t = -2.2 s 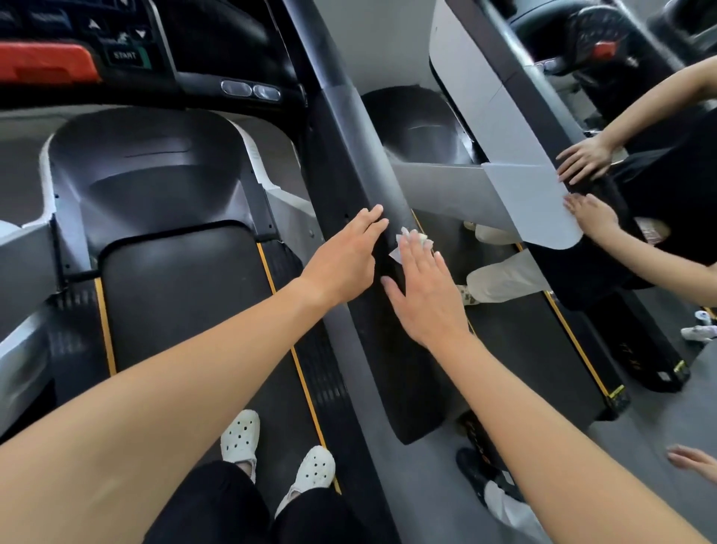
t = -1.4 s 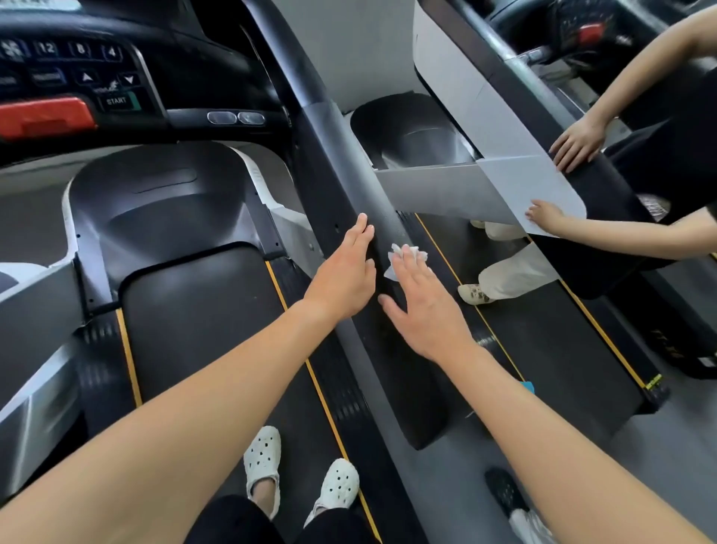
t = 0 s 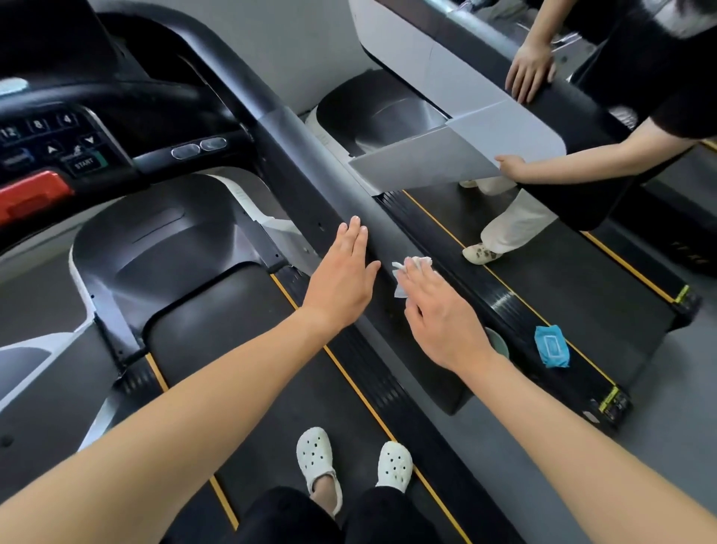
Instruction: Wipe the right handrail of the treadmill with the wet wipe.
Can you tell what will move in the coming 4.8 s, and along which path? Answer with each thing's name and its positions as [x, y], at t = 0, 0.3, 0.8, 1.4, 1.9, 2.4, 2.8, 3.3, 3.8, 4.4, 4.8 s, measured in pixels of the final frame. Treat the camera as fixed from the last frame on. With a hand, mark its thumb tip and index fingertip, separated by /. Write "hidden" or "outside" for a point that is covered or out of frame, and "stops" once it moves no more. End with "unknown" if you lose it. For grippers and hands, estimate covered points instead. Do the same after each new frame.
white wet wipe: [410, 274] [398, 255] [393, 251] [424, 280] [435, 279] [443, 290] [434, 281] [399, 292] [367, 290] [367, 292] [378, 297]
left hand: [375, 261]/[358, 226] [369, 260]/[357, 224] [365, 262]/[357, 228] [391, 295]/[389, 259] [401, 314]/[393, 288] [404, 298]/[408, 262] [391, 306]/[400, 266] [350, 301]/[375, 257] [344, 300]/[370, 255] [344, 300]/[371, 255] [352, 300]/[372, 255]
right hand: [411, 301]/[405, 269] [394, 284]/[392, 249] [384, 280]/[385, 242] [418, 314]/[417, 273] [429, 309]/[429, 266] [435, 328]/[438, 283] [422, 320]/[426, 274] [404, 336]/[397, 290] [379, 331]/[363, 292] [381, 334]/[360, 300] [392, 338]/[372, 304]

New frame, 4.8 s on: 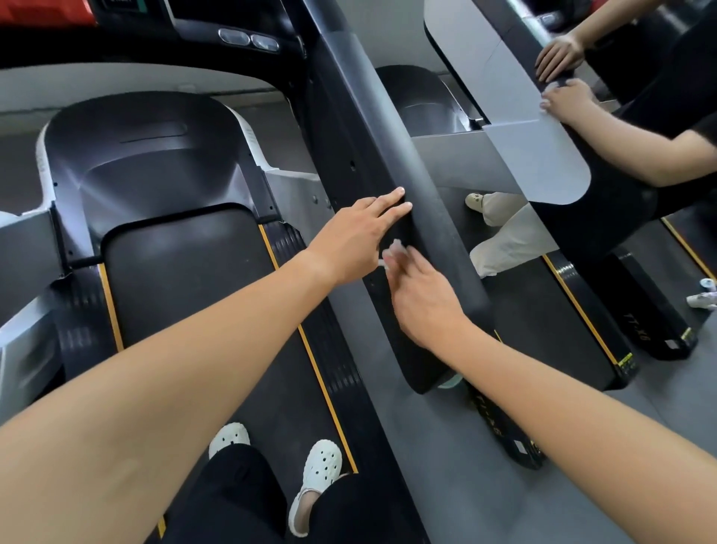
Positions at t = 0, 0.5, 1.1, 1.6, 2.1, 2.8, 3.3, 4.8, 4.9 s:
white wet wipe: [393, 251] [427, 237] [451, 234] [452, 224] [458, 233] [477, 284] [474, 282] [420, 323] [431, 295]
left hand: [369, 243]/[405, 203] [380, 244]/[408, 200] [411, 236]/[408, 200] [429, 240]/[410, 200] [429, 241]/[409, 203] [437, 281]/[431, 240] [439, 278]/[433, 238] [397, 278]/[429, 240] [398, 277]/[430, 240]
right hand: [395, 296]/[385, 257] [424, 282]/[420, 240] [426, 271]/[447, 224] [443, 253]/[449, 216] [445, 264]/[454, 225] [475, 311]/[470, 277] [473, 308]/[473, 272] [423, 362]/[410, 324] [425, 338]/[417, 295]

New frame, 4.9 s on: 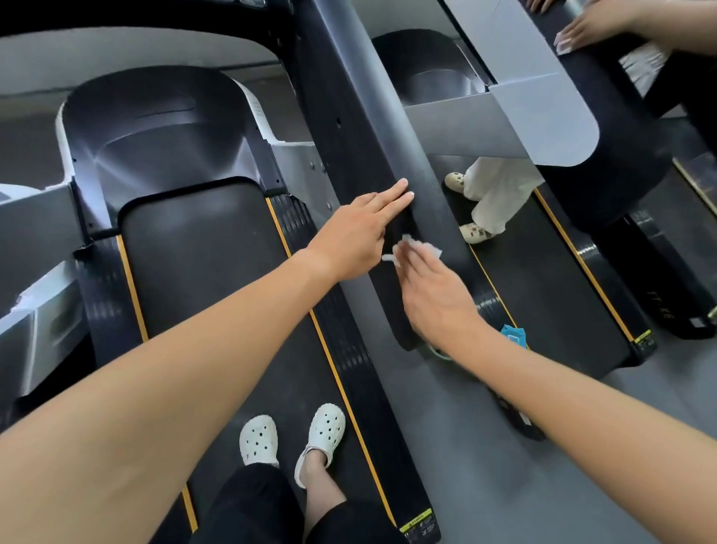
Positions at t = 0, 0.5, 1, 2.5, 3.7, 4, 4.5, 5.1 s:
white wet wipe: [412, 249] [393, 264] [420, 242] [460, 213] [473, 234] [465, 196] [449, 159] [449, 157]
left hand: [377, 230]/[408, 191] [372, 235]/[409, 195] [378, 237]/[409, 195] [425, 243]/[422, 210] [436, 248]/[420, 215] [431, 241]/[422, 219] [445, 238]/[425, 179] [448, 238]/[418, 180]
right hand: [406, 291]/[399, 249] [404, 312]/[393, 275] [414, 281]/[410, 240] [439, 231]/[458, 203] [447, 252]/[470, 223] [446, 213]/[456, 185] [434, 183]/[437, 153] [433, 176]/[437, 149]

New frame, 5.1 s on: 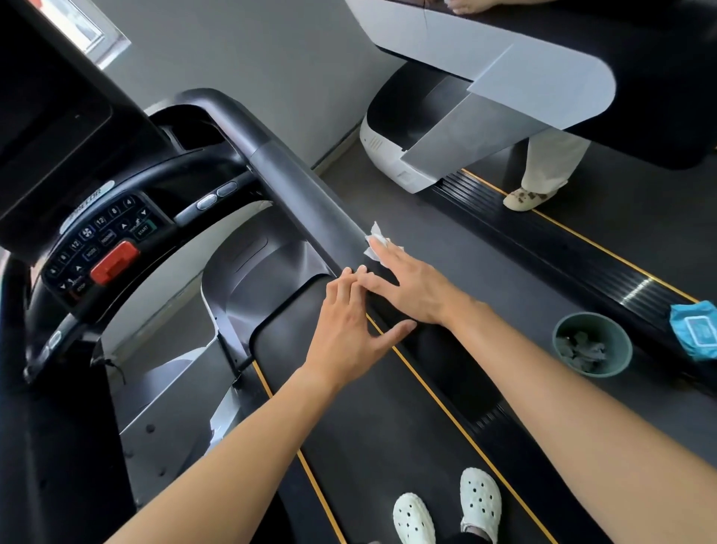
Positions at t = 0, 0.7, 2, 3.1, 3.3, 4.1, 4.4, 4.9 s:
white wet wipe: [379, 242] [395, 256] [439, 324] [463, 340] [433, 315] [487, 358] [477, 338] [460, 318]
left hand: [412, 320]/[366, 273] [410, 321]/[368, 273] [438, 383]/[415, 333] [441, 377]/[415, 332] [441, 378]/[416, 332] [473, 390]/[441, 369] [478, 380]/[441, 367] [476, 356]/[437, 355]
right hand: [362, 275]/[371, 237] [379, 295]/[387, 246] [445, 347]/[431, 310] [465, 369]/[454, 331] [448, 334]/[429, 306] [498, 379]/[480, 353] [489, 354]/[465, 328] [475, 343]/[450, 318]

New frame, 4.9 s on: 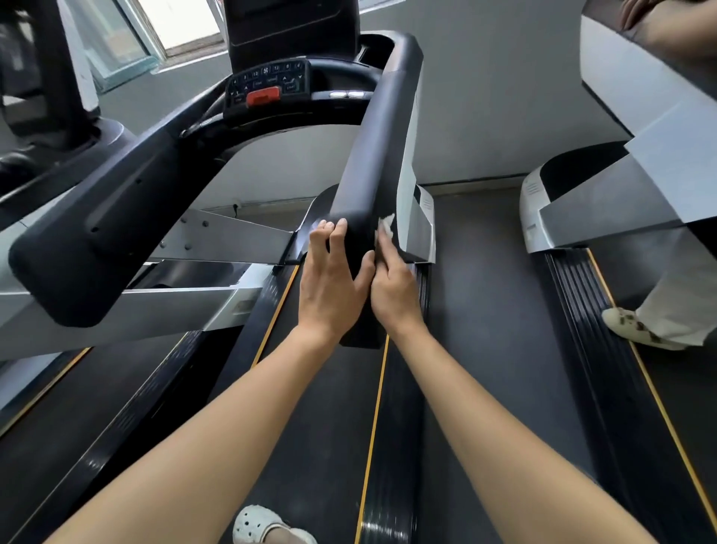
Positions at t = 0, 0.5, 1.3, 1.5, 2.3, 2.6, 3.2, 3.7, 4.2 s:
white wet wipe: [385, 228] [387, 214] [389, 204] [386, 176] [392, 211] [393, 210] [395, 260] [401, 264] [403, 257]
left hand: [366, 254]/[340, 224] [367, 254]/[342, 226] [369, 221]/[355, 208] [369, 222]/[355, 209] [370, 221]/[358, 200] [369, 220]/[358, 201] [368, 248]/[351, 214] [371, 257]/[345, 222] [371, 257]/[346, 222]
right hand: [380, 256]/[380, 224] [385, 242]/[383, 210] [392, 226]/[383, 211] [389, 194]/[382, 178] [384, 221]/[394, 199] [385, 229]/[393, 205] [385, 275]/[394, 253] [394, 269]/[392, 261] [394, 265]/[401, 255]

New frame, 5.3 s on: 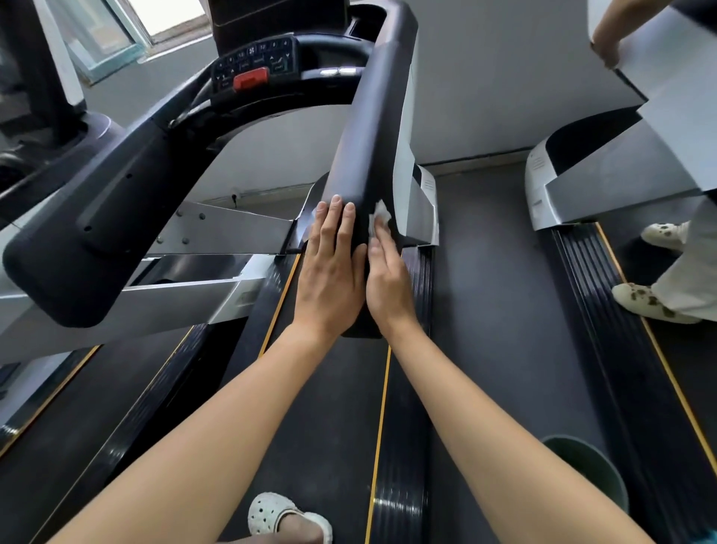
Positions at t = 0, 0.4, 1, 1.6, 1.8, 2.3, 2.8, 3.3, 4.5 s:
white wet wipe: [379, 218] [384, 234] [377, 236] [376, 254] [389, 296] [395, 279] [403, 250] [399, 256] [341, 225]
left hand: [357, 244]/[342, 205] [356, 242]/[343, 206] [357, 245]/[342, 205] [359, 283]/[339, 237] [361, 283]/[339, 237] [360, 283]/[340, 239] [371, 274]/[342, 239] [372, 275]/[345, 238] [359, 289]/[323, 252]
right hand: [374, 241]/[374, 218] [381, 251]/[377, 231] [379, 256]/[372, 241] [376, 281]/[374, 254] [381, 321]/[385, 292] [391, 286]/[379, 272] [395, 263]/[383, 250] [393, 264]/[381, 253] [369, 258]/[338, 220]

